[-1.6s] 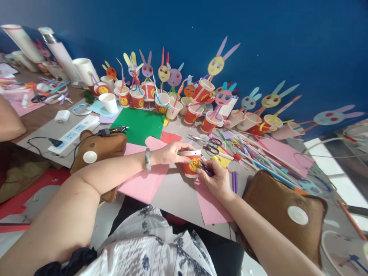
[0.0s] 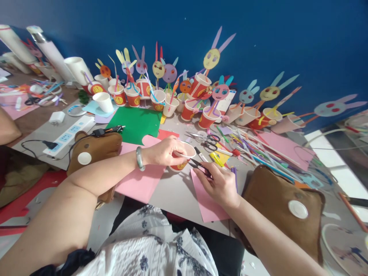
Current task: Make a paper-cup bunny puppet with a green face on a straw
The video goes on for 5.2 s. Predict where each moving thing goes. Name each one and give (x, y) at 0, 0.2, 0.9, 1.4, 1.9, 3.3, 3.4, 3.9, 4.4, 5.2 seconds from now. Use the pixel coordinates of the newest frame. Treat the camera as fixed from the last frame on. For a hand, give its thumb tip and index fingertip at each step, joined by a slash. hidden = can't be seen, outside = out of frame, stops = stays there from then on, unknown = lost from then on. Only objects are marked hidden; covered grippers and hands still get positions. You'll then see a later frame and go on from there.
red paper cup with yellow emblem: (182, 156) (183, 155) (186, 154) (188, 155) (188, 158) (192, 159) (192, 159) (192, 156) (187, 155) (188, 156)
black thread snips: (199, 167) (198, 169) (198, 170) (201, 171) (202, 170) (208, 167) (208, 167) (206, 166) (203, 168) (204, 169)
left hand: (189, 160)/(181, 164) (190, 162)/(184, 166) (188, 164)/(184, 167) (188, 165)/(186, 166) (191, 164)/(189, 165) (195, 158)/(192, 157) (195, 157)/(192, 156) (195, 158)/(191, 157) (191, 158)/(190, 160) (190, 160)/(189, 161)
right hand: (196, 170)/(199, 167) (195, 172)/(199, 169) (197, 173)/(199, 172) (198, 172)/(201, 173) (199, 171)/(203, 172) (201, 165)/(204, 167) (201, 165)/(204, 167) (201, 166)/(204, 167) (198, 169)/(202, 170) (199, 169)/(204, 172)

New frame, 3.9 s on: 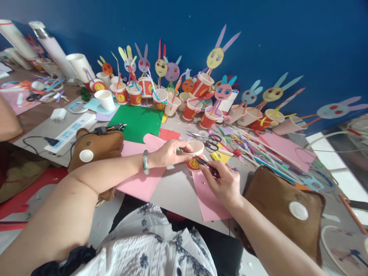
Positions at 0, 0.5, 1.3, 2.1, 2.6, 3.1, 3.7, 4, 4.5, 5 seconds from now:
red paper cup with yellow emblem: (194, 156) (189, 154) (189, 155) (191, 159) (191, 158) (191, 158) (192, 163) (193, 161) (194, 161) (195, 164)

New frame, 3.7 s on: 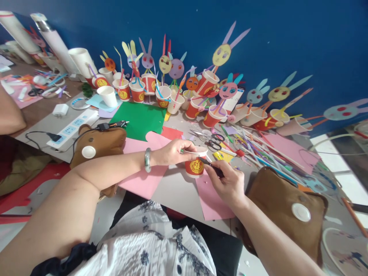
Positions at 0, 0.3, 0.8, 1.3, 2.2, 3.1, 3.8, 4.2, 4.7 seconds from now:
red paper cup with yellow emblem: (195, 162) (197, 161) (198, 160) (198, 164) (186, 135) (180, 130) (187, 136) (192, 151) (194, 151)
black thread snips: (213, 168) (213, 168) (212, 167) (212, 167) (187, 181) (187, 175) stops
bunch of green and white straws: hidden hidden hidden hidden (188, 152) (188, 152) (213, 122) (243, 118) (227, 119)
left hand: (201, 157)/(197, 157) (202, 156)/(197, 156) (204, 161)/(196, 157) (205, 161)/(197, 158) (187, 122)/(183, 126) (183, 124)/(182, 126) (188, 139)/(188, 138) (194, 159)/(192, 155) (196, 165)/(200, 138)
right hand: (205, 165)/(210, 170) (205, 165)/(210, 170) (205, 166)/(209, 169) (206, 165)/(210, 169) (187, 184)/(187, 178) (195, 159)/(194, 158) (210, 137)/(210, 142) (219, 133)/(221, 136) (212, 137)/(228, 128)

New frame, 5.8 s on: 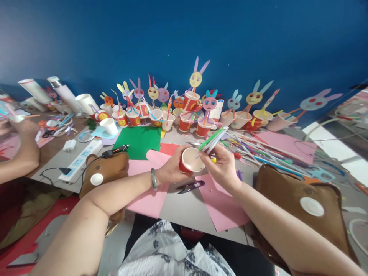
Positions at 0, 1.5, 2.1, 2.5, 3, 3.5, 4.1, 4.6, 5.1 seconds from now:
bunch of green and white straws: (212, 140) (198, 158) (198, 154) (200, 154) (202, 154) (202, 157) (202, 158) stops
left hand: (198, 178)/(191, 147) (194, 164)/(188, 163) (194, 181)/(196, 152) (195, 177)/(193, 156) (197, 177)/(193, 156) stops
right hand: (202, 153)/(202, 154) (187, 163)/(190, 152) (193, 154)/(192, 154) (197, 156)/(197, 155) (199, 155)/(201, 156) (199, 156)/(201, 159) (193, 156)/(190, 157) (197, 156)/(201, 160) (194, 157)/(200, 161)

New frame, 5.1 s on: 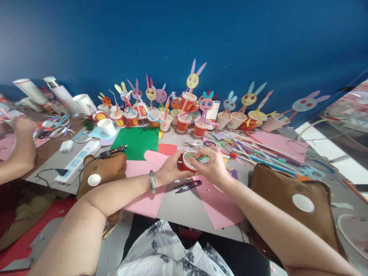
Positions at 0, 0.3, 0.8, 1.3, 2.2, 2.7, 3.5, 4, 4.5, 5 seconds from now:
left hand: (195, 175)/(190, 157) (196, 175)/(191, 157) (197, 175)/(192, 155) (197, 176)/(191, 154) (199, 181)/(193, 156) (186, 156)/(186, 151) (190, 162)/(188, 153) (193, 169)/(187, 152) (194, 170)/(194, 151) (194, 170)/(195, 151)
right hand: (191, 157)/(197, 160) (191, 157)/(197, 162) (192, 157)/(198, 162) (194, 157)/(198, 163) (189, 160)/(194, 165) (190, 153)/(195, 159) (189, 153)/(197, 158) (187, 155)/(191, 157) stops

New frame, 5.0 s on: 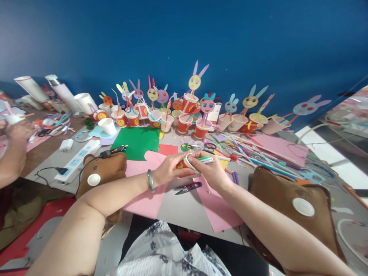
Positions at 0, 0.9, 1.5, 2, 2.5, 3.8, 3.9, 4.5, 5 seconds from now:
left hand: (195, 172)/(197, 153) (197, 184)/(198, 155) (200, 187)/(200, 161) (197, 176)/(198, 159) (198, 180)/(202, 161) (187, 159)/(188, 160) (187, 160)/(187, 161) stops
right hand: (188, 157)/(190, 160) (188, 162)/(188, 164) (186, 165)/(188, 168) (189, 164)/(190, 167) (188, 165)/(188, 167) (189, 157)/(190, 158) (189, 158)/(189, 160) stops

